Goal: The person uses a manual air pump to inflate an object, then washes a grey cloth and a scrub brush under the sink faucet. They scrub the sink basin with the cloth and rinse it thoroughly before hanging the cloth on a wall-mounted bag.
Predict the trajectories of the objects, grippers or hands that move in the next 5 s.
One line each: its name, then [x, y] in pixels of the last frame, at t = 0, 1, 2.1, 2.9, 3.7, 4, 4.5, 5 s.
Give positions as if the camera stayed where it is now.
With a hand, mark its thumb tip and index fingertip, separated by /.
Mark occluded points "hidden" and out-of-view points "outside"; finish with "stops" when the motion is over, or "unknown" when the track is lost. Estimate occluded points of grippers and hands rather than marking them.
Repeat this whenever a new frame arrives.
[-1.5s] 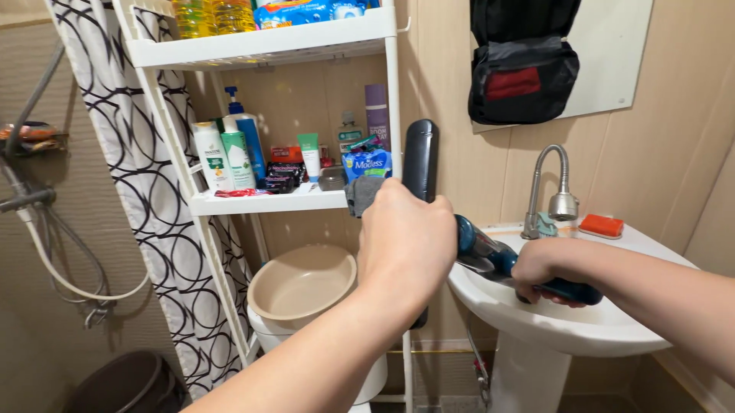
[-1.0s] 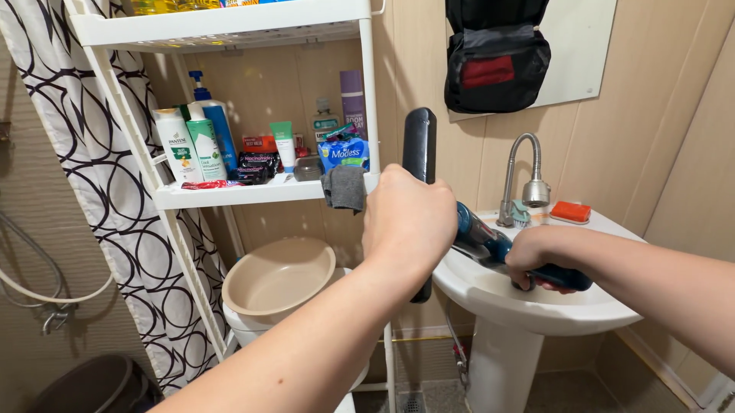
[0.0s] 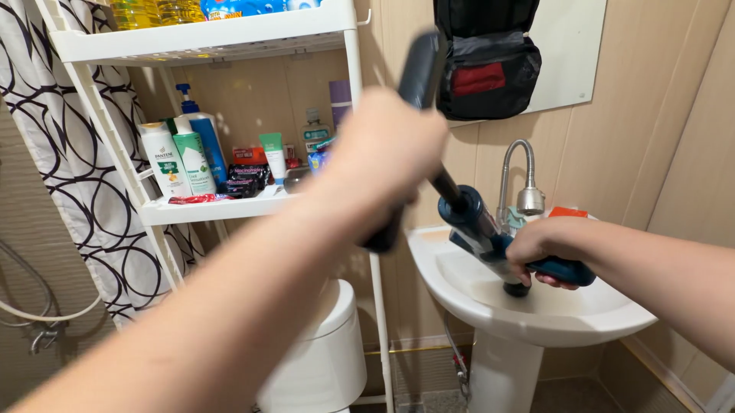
teal air pump plunger with black T-handle: [477, 226] [481, 246] [481, 235] [459, 251] [472, 281] [475, 263] [476, 256] [482, 238]
left hand: [431, 124]/[424, 152] [435, 200]/[413, 209] [447, 181]/[414, 195] [408, 231]/[387, 236] [418, 258]/[402, 268] [427, 243]/[414, 254] [423, 193]/[394, 200] [403, 143]/[394, 174]
right hand: [526, 281]/[533, 272] [523, 290]/[525, 281] [525, 284]/[528, 278] [516, 291]/[521, 289] [526, 316]/[531, 312] [522, 304]/[531, 294] [537, 291]/[536, 290] [537, 282]/[537, 281]

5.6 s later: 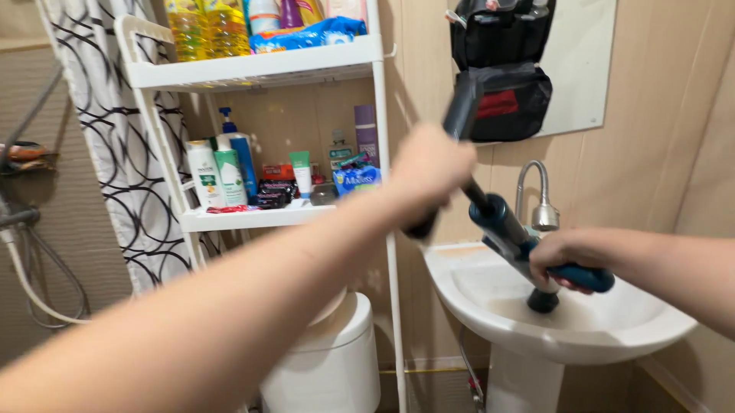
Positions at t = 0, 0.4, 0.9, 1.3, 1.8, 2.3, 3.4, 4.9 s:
teal air pump plunger with black T-handle: [503, 229] [504, 227] [499, 235] [509, 240] [490, 274] [525, 281] [659, 276] [511, 188]
left hand: [464, 153]/[455, 169] [458, 159]/[453, 173] [454, 155]/[444, 174] [456, 160]/[434, 172] [442, 257]/[426, 262] [473, 280]/[450, 280] [603, 219]/[581, 209] [445, 251]/[429, 258]
right hand: [544, 280]/[552, 278] [531, 275]/[547, 276] [539, 283]/[549, 280] [541, 296]/[547, 293] [539, 316]/[542, 311] [574, 330]/[589, 325] [681, 348]/[700, 368] [544, 248]/[537, 245]

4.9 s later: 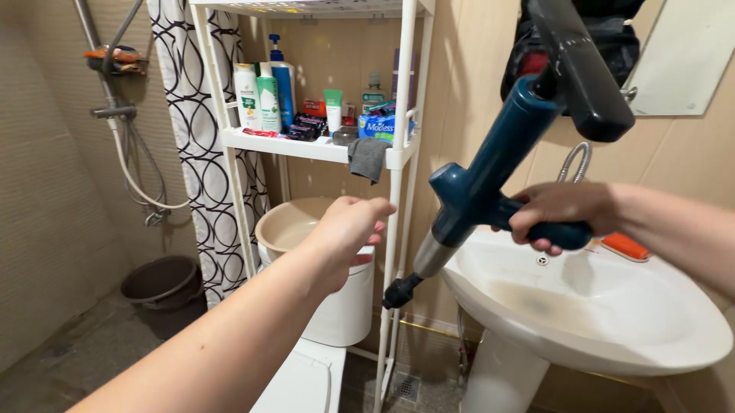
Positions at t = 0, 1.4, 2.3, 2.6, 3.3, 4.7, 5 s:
teal air pump plunger with black T-handle: [496, 161] [433, 214] [404, 240] [400, 245] [407, 248] [396, 272] [393, 269]
left hand: [388, 208]/[378, 213] [435, 151]/[433, 145] [419, 175]/[417, 169] [417, 175]/[417, 178] [390, 213]/[392, 216] [383, 227]/[384, 218] [387, 228]/[383, 222]
right hand: [510, 235]/[509, 232] [451, 188]/[449, 186] [439, 168]/[434, 178] [416, 192]/[418, 191] [403, 205]/[407, 207] [403, 220]/[408, 205] [397, 205]/[397, 195]

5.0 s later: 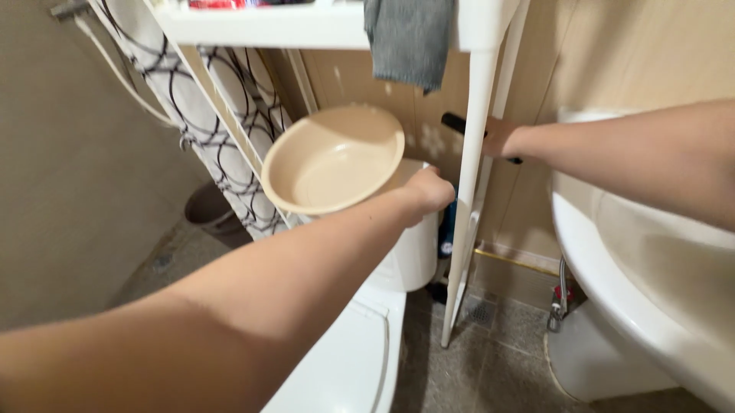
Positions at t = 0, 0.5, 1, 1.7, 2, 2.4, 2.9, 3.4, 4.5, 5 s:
grey cloth: [408, 41] [408, 41] [408, 41] [408, 41] [408, 41] [408, 41] [408, 41] [408, 41] [437, 67] [314, 16]
left hand: [446, 192]/[437, 173] [494, 224]/[489, 209] [705, 300]/[685, 296] outside outside outside outside outside outside/[396, 8] outside
right hand: [462, 140]/[460, 116] [681, 115]/[663, 124] outside outside outside outside outside outside outside outside

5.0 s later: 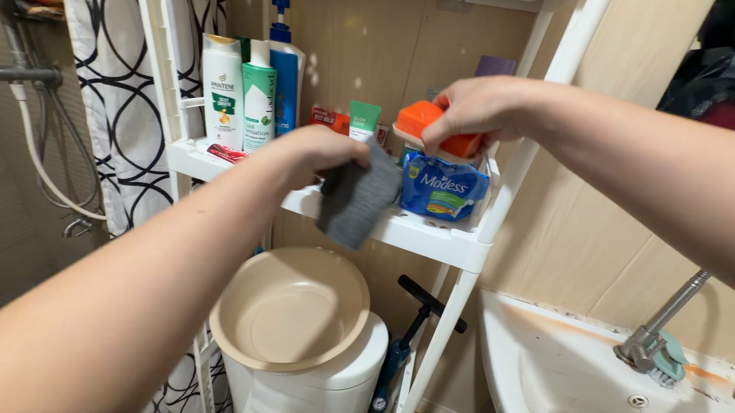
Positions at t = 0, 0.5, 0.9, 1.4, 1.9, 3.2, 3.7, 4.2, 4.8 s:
orange soap bar in a dish: [434, 128] [433, 203] [435, 213] [409, 206] stops
grey cloth: [358, 197] [301, 205] [317, 211] [447, 314] outside [625, 393] outside [587, 408] [571, 373]
mint green scrub brush: [668, 359] [668, 359] [668, 359] [668, 359] [668, 359] hidden outside [714, 400] [706, 361]
left hand: [368, 164]/[356, 166] [311, 164]/[305, 168] [331, 173]/[327, 175] [454, 268]/[454, 270] outside [622, 375]/[638, 383] [622, 394]/[624, 400] [592, 378]/[588, 371] [584, 346]/[573, 344]
right hand: [426, 155]/[426, 138] [432, 225]/[423, 193] [442, 229]/[425, 202] [524, 276]/[494, 275] outside [678, 368]/[681, 356] outside [694, 378]/[693, 379] [659, 351]/[640, 345]

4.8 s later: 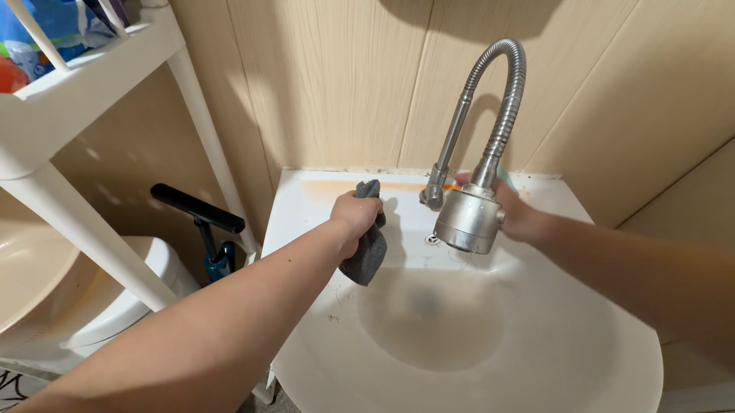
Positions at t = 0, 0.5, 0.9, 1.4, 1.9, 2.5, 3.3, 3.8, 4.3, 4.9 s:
grey cloth: [365, 239] [377, 244] [423, 266] [420, 362] [414, 365] [401, 323] [405, 250] [474, 261] [496, 234] [498, 181]
mint green scrub brush: [503, 179] [522, 190] [481, 178] [494, 182] [510, 187] [509, 188] [507, 189] [552, 233] [544, 240] [392, 269]
left hand: [378, 204]/[376, 203] [390, 217]/[389, 217] [423, 245]/[430, 248] [451, 325]/[444, 326] [469, 337]/[444, 344] [429, 277]/[433, 277] [388, 216]/[381, 216] [467, 216]/[465, 227] [482, 213]/[482, 214] [399, 274]/[377, 243]
right hand: [469, 181]/[458, 178] [454, 213]/[448, 184] [490, 179]/[488, 160] [497, 176]/[496, 170] [436, 190]/[433, 171] [477, 166]/[475, 174] [498, 209]/[514, 175] [533, 224]/[549, 219] [533, 224]/[535, 225] [476, 209]/[473, 197]

